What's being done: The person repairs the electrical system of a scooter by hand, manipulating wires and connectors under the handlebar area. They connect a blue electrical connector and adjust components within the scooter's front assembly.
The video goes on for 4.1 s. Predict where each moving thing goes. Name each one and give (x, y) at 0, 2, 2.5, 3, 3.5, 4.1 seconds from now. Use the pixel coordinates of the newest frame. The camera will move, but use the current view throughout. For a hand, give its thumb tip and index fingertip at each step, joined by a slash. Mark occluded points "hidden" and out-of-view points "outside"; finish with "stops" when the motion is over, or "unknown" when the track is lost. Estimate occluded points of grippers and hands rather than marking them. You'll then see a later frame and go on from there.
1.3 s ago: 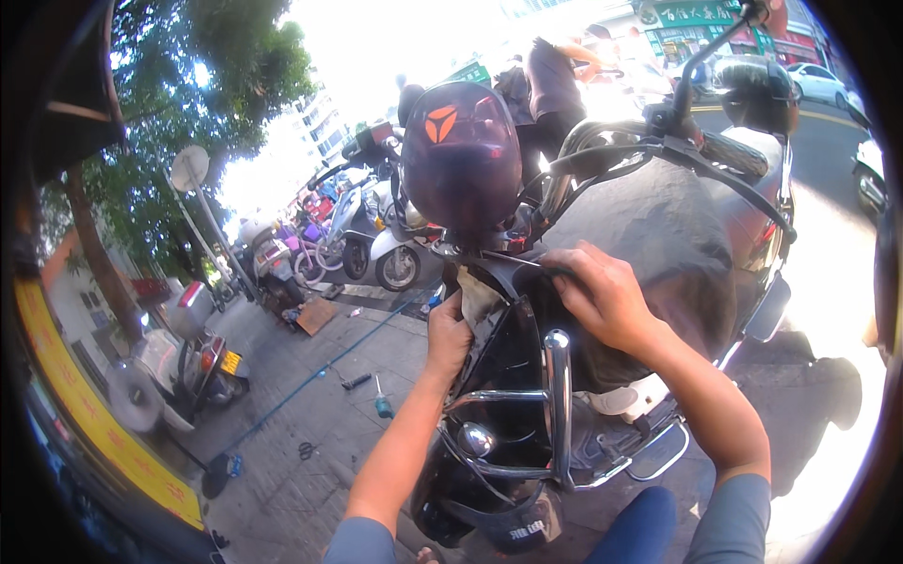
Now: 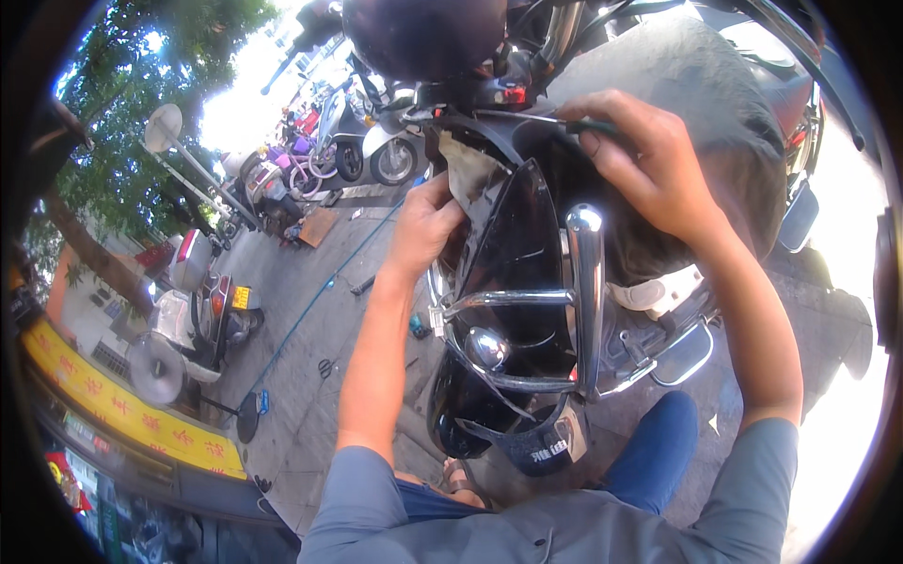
dark-handled screwdriver: (576, 127) (577, 119) (526, 107) (534, 106) (577, 96) (552, 94)
blue connector plug with thin wires: hidden (437, 200) (453, 196) (456, 194) (459, 205) (453, 210)
left hand: (471, 195)/(481, 180) (461, 183)/(459, 166) (478, 182)/(484, 163) (482, 185)/(490, 158) (478, 205)/(490, 186) (469, 221)/(480, 205)
right hand: (593, 140)/(570, 112) (599, 130)/(570, 105) (554, 114)/(518, 93) (547, 128)/(534, 100) (577, 117)/(564, 93) (553, 110)/(544, 91)

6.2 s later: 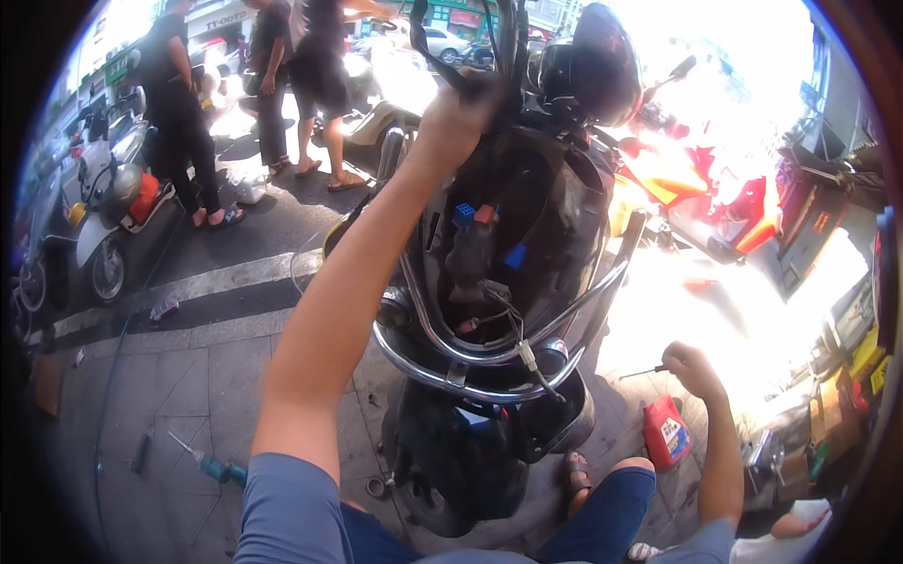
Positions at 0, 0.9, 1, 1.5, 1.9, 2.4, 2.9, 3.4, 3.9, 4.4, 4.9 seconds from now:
blue connector plug with thin wires: (515, 255) (511, 242) (500, 247) (487, 266) (493, 267) hidden hidden hidden (504, 262) (532, 252) hidden
left hand: (487, 102)/(499, 86) (483, 106)/(485, 97) (461, 109)/(473, 96) (462, 107)/(467, 104) (493, 111)/(493, 105) (515, 111)/(510, 103) (512, 105)/(511, 99) (516, 105)/(518, 96) (519, 110)/(523, 109) (509, 109)/(510, 107) (500, 114)/(503, 103)
right hand: (666, 360)/(667, 361) (525, 249)/(520, 239) (524, 228)/(520, 219) (498, 238)/(483, 225) (507, 244)/(508, 233) (547, 252)/(559, 242) (563, 241)/(582, 252) (534, 241)/(550, 230) (516, 226)/(526, 231) (544, 206)/(542, 206) (543, 239)/(550, 206)

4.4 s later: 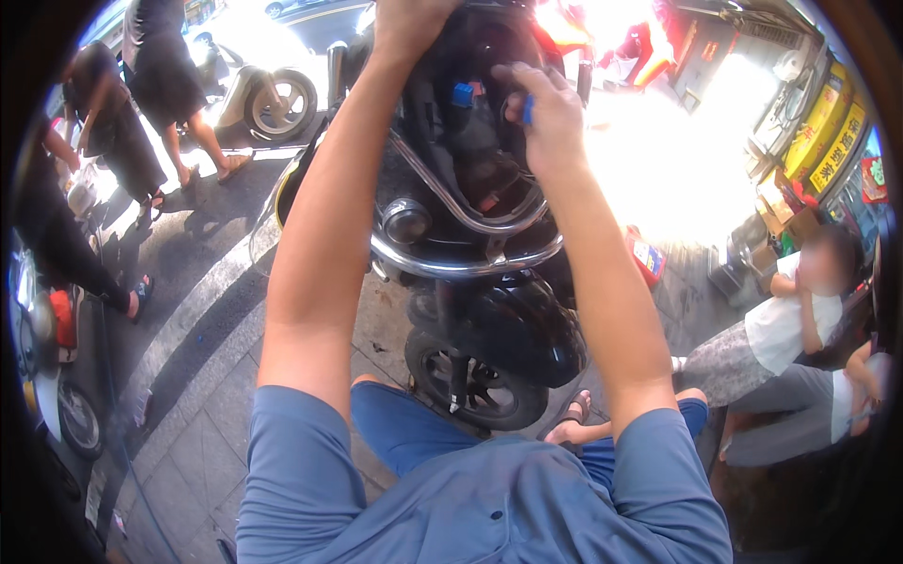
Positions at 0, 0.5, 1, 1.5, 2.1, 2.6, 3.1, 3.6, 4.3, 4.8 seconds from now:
blue connector plug with thin wires: (528, 110) hidden hidden hidden (539, 128) (554, 136) (570, 145) (529, 146) (517, 153) (508, 87)
black wiring harness with blue and red sockets: (467, 100) (467, 100) (467, 100) (467, 100) (467, 100) (467, 100) (471, 96) (494, 102) stops
left hand: outside outside outside outside outside outside (455, 122)/(460, 82) (501, 117)/(492, 93) (488, 125)/(480, 98) (492, 121)/(490, 93)
right hand: (520, 69)/(513, 70) (518, 101)/(512, 72) (519, 106)/(513, 68) (519, 101)/(519, 97) (530, 102)/(507, 85) (528, 126)/(514, 100) (570, 121)/(541, 99) (524, 96)/(496, 64) (533, 152)/(521, 136) (517, 98)/(512, 86)

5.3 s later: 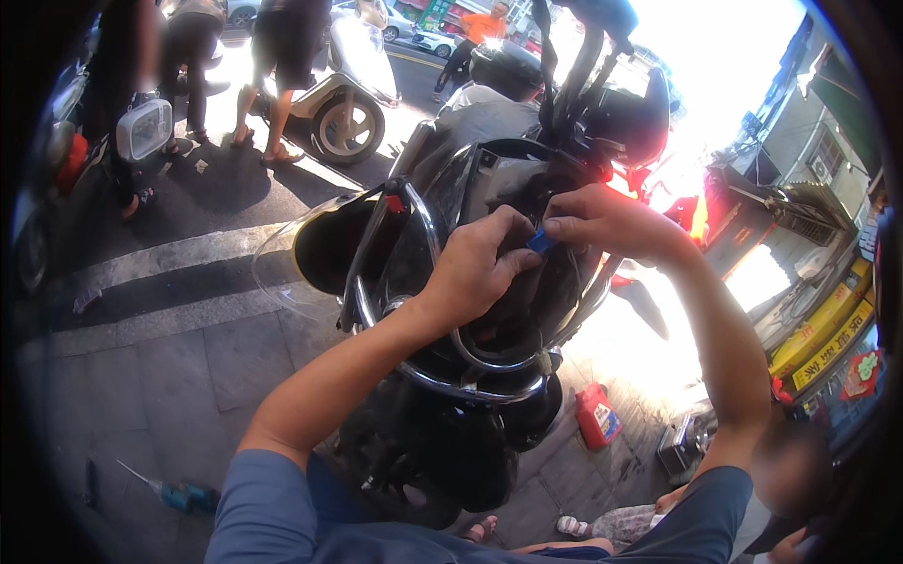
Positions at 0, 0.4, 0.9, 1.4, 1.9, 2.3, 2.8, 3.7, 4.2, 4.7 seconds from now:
blue connector plug with thin wires: (543, 237) (543, 234) (546, 241) (544, 227) (547, 231) (548, 236) (543, 239) (536, 244) (510, 226) (562, 258)
black wiring harness with blue and red sockets: (533, 245) (532, 242) (537, 247) (524, 236) (531, 241) (533, 244) (529, 246) (525, 247) (502, 237) (539, 262)
left hand: (528, 254)/(524, 231) (525, 250)/(520, 233) (530, 254)/(525, 239) (519, 239)/(518, 228) (522, 254)/(525, 226) (529, 254)/(527, 238) (528, 254)/(526, 232) (519, 261)/(525, 230) (500, 268)/(504, 221) (525, 313)/(539, 294)
right hand: (543, 227)/(551, 236) (540, 215)/(551, 237) (540, 220)/(562, 245) (547, 239)/(540, 217) (549, 241)/(547, 227) (556, 245)/(550, 228) (552, 248)/(548, 232) (548, 258)/(544, 233) (553, 293)/(574, 271) (599, 257)/(602, 233)

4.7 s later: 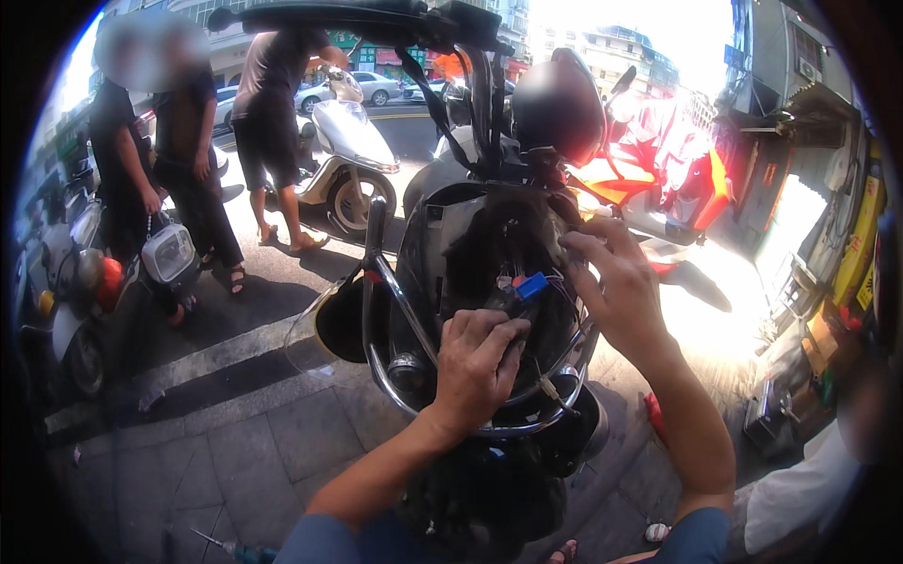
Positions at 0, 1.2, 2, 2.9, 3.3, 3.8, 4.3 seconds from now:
blue connector plug with thin wires: (538, 282) (505, 340) (528, 321) (541, 320) stops
black wiring harness with blue and red sockets: (519, 292) (493, 331) (515, 314) (524, 314) stops
left hand: (515, 345)/(521, 324) (471, 303)/(468, 308) (503, 328)/(502, 325) (522, 328)/(516, 319) (526, 326)/(520, 319) (525, 330)/(514, 325) (524, 329)/(519, 315)
right hand: (568, 271)/(566, 244) (573, 345)/(574, 328) (562, 275)/(561, 284) (536, 278)/(529, 290) (539, 300)/(534, 292) (540, 301)/(533, 303) (545, 303)/(539, 305)

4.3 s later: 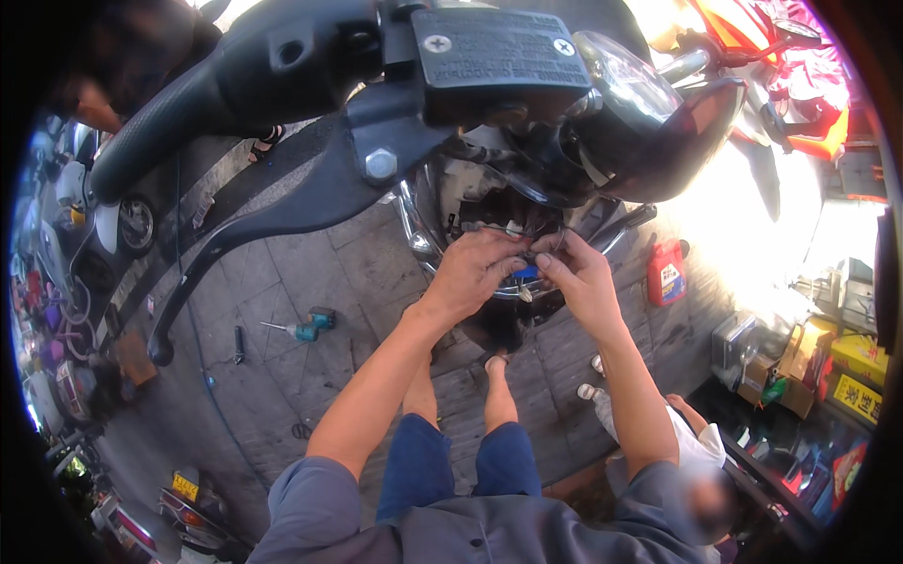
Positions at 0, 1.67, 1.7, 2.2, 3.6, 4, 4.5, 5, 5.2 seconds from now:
left hand: (518, 265)/(521, 245) (487, 238)/(487, 231) (486, 238)/(487, 231) (506, 263)/(497, 245) (508, 263)/(503, 239) (507, 262)/(503, 238) (506, 259)/(505, 240) (523, 262)/(513, 253) (521, 259)/(511, 251)
right hand: (541, 258)/(538, 251) (532, 291)/(535, 277) (532, 290)/(535, 279) (523, 265)/(524, 250) (521, 263)/(532, 251) (519, 268)/(525, 245) (513, 255)/(525, 245) (511, 231)/(506, 218) (493, 230)/(490, 219)

